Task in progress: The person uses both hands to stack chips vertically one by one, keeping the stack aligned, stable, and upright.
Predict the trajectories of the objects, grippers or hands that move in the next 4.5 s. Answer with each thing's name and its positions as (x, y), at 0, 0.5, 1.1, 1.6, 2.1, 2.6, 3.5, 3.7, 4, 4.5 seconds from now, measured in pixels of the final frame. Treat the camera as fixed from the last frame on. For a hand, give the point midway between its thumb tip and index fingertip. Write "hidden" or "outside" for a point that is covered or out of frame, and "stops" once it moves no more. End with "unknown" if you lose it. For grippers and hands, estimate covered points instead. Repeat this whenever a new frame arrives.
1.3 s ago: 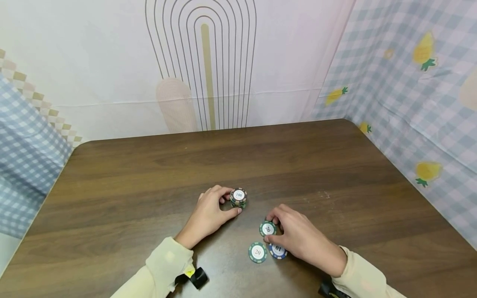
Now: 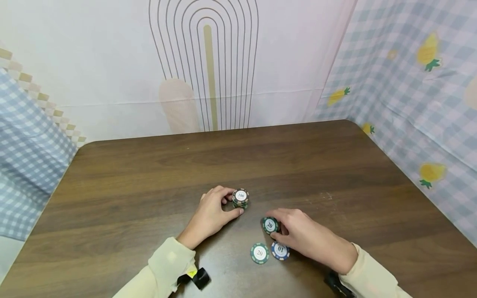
green poker chip marked 20: (271, 225) (270, 227) (266, 219) (263, 213) (259, 204) (250, 197) (241, 195) stops
right hand: (269, 225) (269, 228) (265, 220) (262, 212) (256, 205) (249, 198) (240, 195) (240, 196) (240, 197) (246, 196)

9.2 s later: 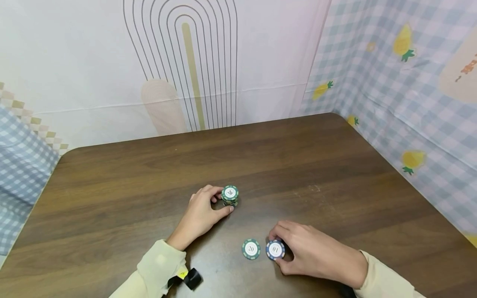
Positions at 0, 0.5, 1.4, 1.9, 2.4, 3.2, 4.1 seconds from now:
blue poker chip marked 10: (275, 249) (276, 248) (274, 236) (270, 231) (265, 224) (257, 220) (250, 207)
right hand: (276, 251) (275, 251) (274, 240) (270, 234) (264, 228) (255, 222) (249, 209)

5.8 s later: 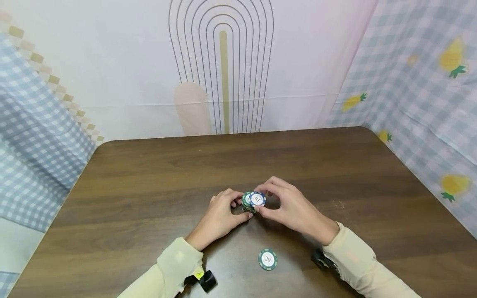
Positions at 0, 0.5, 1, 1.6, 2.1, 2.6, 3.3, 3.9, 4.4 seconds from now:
right hand: (256, 201) (253, 198) (251, 199) (249, 199) (256, 195) (264, 206) (264, 228) (265, 256) (266, 262)

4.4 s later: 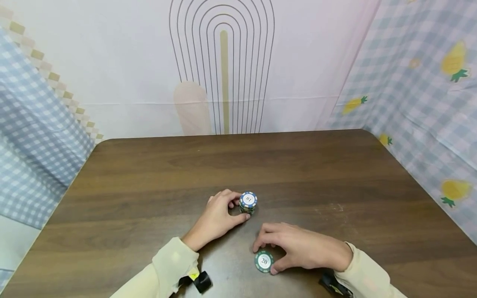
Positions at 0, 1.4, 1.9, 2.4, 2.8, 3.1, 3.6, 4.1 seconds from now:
green poker chip marked 20: (264, 262) (266, 259) (263, 253) (261, 244) (261, 229) (257, 216) (255, 198) (249, 199)
right hand: (263, 263) (265, 262) (263, 256) (261, 246) (260, 231) (257, 217) (255, 201) (249, 201)

